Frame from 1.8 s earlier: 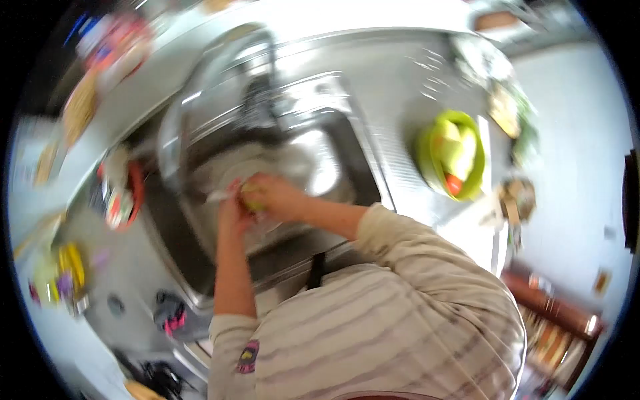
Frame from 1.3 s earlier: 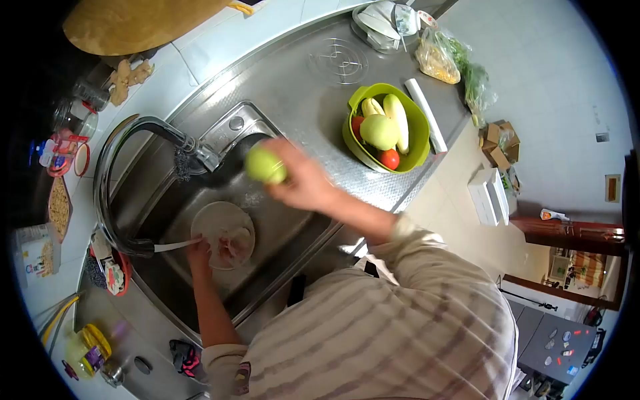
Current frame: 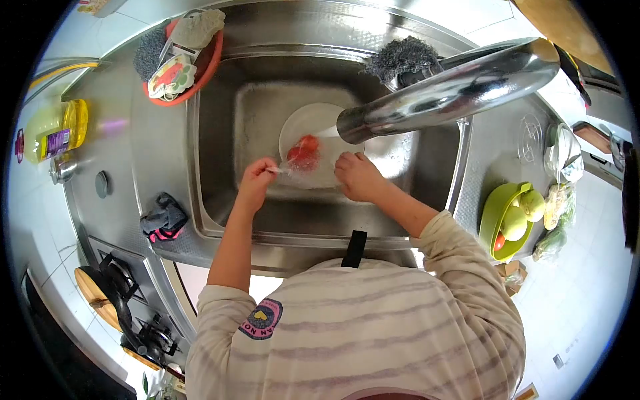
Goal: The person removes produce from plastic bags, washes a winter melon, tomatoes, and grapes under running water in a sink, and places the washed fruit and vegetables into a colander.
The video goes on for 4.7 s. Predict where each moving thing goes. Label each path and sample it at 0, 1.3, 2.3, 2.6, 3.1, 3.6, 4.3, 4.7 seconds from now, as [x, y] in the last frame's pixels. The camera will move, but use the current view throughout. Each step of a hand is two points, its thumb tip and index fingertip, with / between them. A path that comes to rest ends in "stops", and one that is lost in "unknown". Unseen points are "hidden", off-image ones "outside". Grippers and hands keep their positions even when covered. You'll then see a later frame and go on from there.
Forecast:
small clear plastic bag: [300, 166] [315, 176] [295, 160] [296, 163] [297, 147] [318, 167] hidden hidden
orange-red tomato: hidden hidden hidden hidden hidden [297, 161] [312, 149] [305, 142]
large red tomato: [305, 150] [312, 156] [315, 164] [316, 165] [319, 164] [336, 169] [350, 141] [330, 152]
left hand: [270, 173]/[273, 170] [284, 178]/[288, 171] [275, 151]/[282, 150] [300, 165]/[305, 156] [309, 153]/[311, 144] [298, 143]/[298, 140] [313, 153]/[310, 138] [303, 127]/[308, 139]
right hand: [346, 186]/[345, 180] [359, 165]/[357, 158] [318, 174]/[317, 165] [325, 174]/[321, 160] [321, 165]/[319, 156] [328, 159]/[321, 161] [342, 145]/[353, 130] [330, 131]/[315, 126]

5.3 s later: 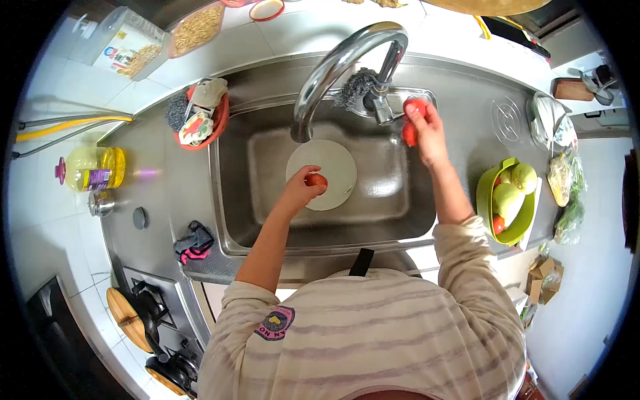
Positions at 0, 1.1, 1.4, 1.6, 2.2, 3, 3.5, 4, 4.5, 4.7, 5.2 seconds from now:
orange-red tomato: [316, 182] [519, 213] [513, 216] [510, 218] [498, 225] stops
small red tomato: [410, 133] [526, 220] [524, 218] [522, 216] [516, 211] stops
large red tomato: [415, 107] [509, 232] stops
left hand: [324, 188]/[320, 171] [531, 232]/[541, 219] [530, 231]/[537, 222] [533, 228]/[542, 221] [396, 199]/[408, 176] [301, 204]/[287, 201] [299, 196]/[278, 182] [362, 200]/[359, 174] [418, 172]/[425, 148] [472, 156]/[485, 139] [549, 188]/[554, 178]
right hand: [409, 107]/[410, 103] [530, 226]/[541, 225] [526, 234]/[538, 223] [535, 234]/[548, 225] [473, 231]/[483, 210] [381, 210]/[372, 198] [367, 182]/[361, 180] [422, 207]/[419, 193] [508, 229]/[508, 223] [567, 213]/[569, 206] [583, 185]/[585, 183]

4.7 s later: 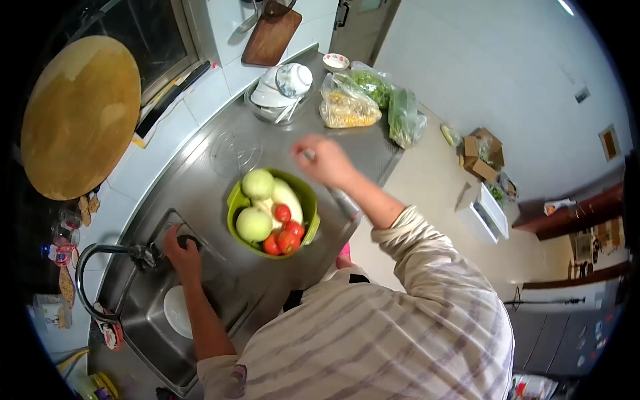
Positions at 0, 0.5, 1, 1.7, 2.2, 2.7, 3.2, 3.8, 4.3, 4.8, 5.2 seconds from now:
large clear plastic bag: [370, 84] [365, 79] [370, 73] [383, 51] [366, 132] [361, 151] stops
bunch of green grapes: [372, 86] [362, 83] [371, 79] [382, 59] [362, 135] [351, 152] stops
single green grape: hidden hidden hidden [359, 53] [359, 53] [359, 53] [336, 57] [189, 312] [124, 349] hidden hidden
single green grape: hidden hidden hidden hidden [348, 73] [348, 73] [294, 140] [218, 263] [151, 305] hidden hidden
left hand: [184, 241]/[175, 225] [267, 168]/[262, 155] [287, 157]/[284, 145] [301, 164]/[297, 154] [348, 146]/[325, 121] [356, 161]/[366, 150] [325, 162]/[320, 146] [186, 285]/[191, 267] [128, 325]/[127, 316] [140, 312]/[139, 299] [136, 314]/[137, 306]
right hand: [302, 157]/[298, 151] [378, 77]/[381, 71] [377, 47]/[375, 47] [396, 14]/[392, 17] [387, 92]/[381, 88] [348, 70]/[341, 65] [333, 68]/[331, 62] [196, 260]/[173, 259] [157, 263]/[156, 256] [136, 308]/[133, 296] [139, 310]/[136, 300]

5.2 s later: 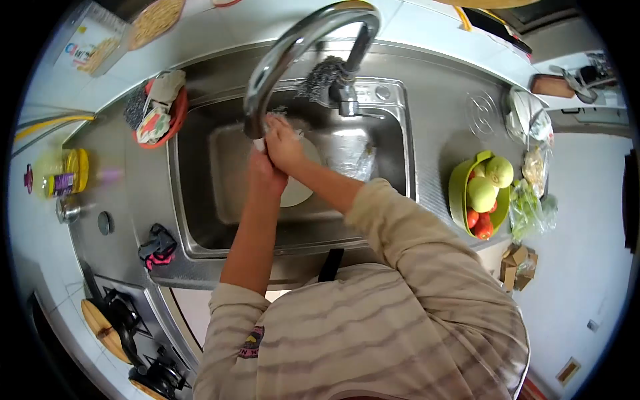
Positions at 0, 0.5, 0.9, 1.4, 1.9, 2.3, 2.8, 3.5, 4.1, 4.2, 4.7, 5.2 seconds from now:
large clear plastic bag: [525, 210] [525, 210] [525, 210] [525, 210] [525, 210] [525, 210] [525, 210] [525, 210] [531, 207] [534, 207] [564, 220] [346, 203]
bunch of green grapes: [521, 208] [521, 208] [521, 208] [521, 208] [521, 208] [521, 208] [521, 208] [521, 208] [526, 203] [530, 202] [553, 218] [326, 213]
single green grape: hidden hidden [270, 152] [296, 177] [351, 176] outside hidden hidden hidden hidden hidden hidden
single green grape: hidden hidden hidden [280, 163] [283, 176] [285, 185] [254, 199] [307, 163] [403, 180] [408, 186] [367, 247] outside
left hand: [255, 135]/[268, 127] [265, 133]/[278, 125] [267, 153]/[276, 142] [285, 176]/[291, 153] [277, 194]/[275, 184] [284, 198]/[285, 188] [265, 209]/[257, 199] [325, 186]/[308, 156] [417, 199]/[398, 174] [433, 216]/[416, 187] [439, 343]/[432, 307] outside
right hand: [261, 133]/[264, 117] [268, 134]/[269, 119] [336, 130]/[332, 129] [366, 104]/[365, 109] [337, 170]/[337, 155] outside [341, 236]/[325, 203] [527, 218]/[551, 209] [548, 204]/[548, 201] [555, 205]/[555, 203] [594, 231]/[598, 219] [381, 194]/[378, 185]

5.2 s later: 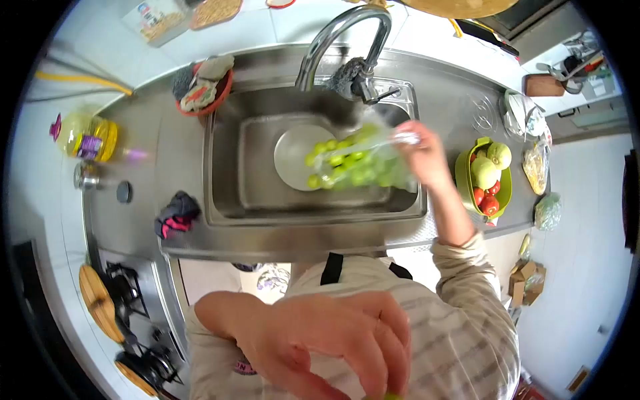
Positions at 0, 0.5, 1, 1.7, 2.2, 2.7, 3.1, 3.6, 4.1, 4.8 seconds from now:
large clear plastic bag: [368, 158] [345, 149] [339, 160] [326, 153] [324, 156] [317, 162] [305, 133] [299, 130] [296, 143] [321, 160]
bunch of green grapes: [352, 165] [350, 144] [331, 157] [319, 149] [317, 162] [309, 153] [306, 149] [311, 151] [312, 167] [295, 109]
left hand: outside [314, 176]/[309, 151] [332, 189]/[331, 161] [331, 178]/[335, 170] [298, 141]/[303, 139] [289, 152]/[293, 148] [288, 147]/[273, 125] [280, 136]/[277, 124] [275, 139]/[278, 129] [316, 182]/[324, 159]
right hand: [398, 144]/[395, 134] [332, 162]/[330, 145] [506, 194]/[511, 183] [377, 154]/[379, 142] [344, 189]/[349, 171] [338, 177]/[338, 183] [335, 122]/[330, 126] [356, 145]/[357, 144] [323, 181]/[333, 162] [346, 144]/[343, 143]

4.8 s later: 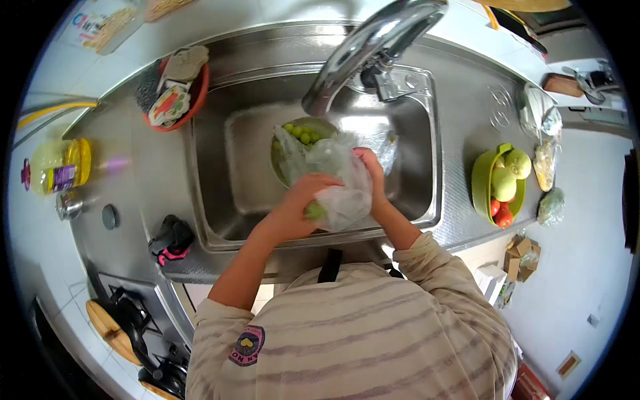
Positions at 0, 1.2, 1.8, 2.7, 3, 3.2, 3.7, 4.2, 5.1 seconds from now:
large clear plastic bag: [332, 180] [307, 154] [297, 132] [281, 179] [300, 180] [310, 182] [322, 173] [300, 183] [291, 180]
left hand: [330, 216]/[340, 191] [298, 186]/[310, 169] [247, 144]/[262, 136] [321, 184]/[329, 175] [303, 165]/[304, 150] [292, 164]/[293, 155] [302, 212]/[306, 203] [311, 179]/[312, 166] [274, 127]/[273, 114]
right hand: [361, 157]/[356, 154] [340, 166]/[335, 149] [338, 147]/[341, 141] [330, 155]/[332, 152] [339, 165]/[340, 161] [351, 164]/[350, 160] [360, 163]/[370, 161] [339, 197]/[350, 195] [329, 201]/[332, 197]

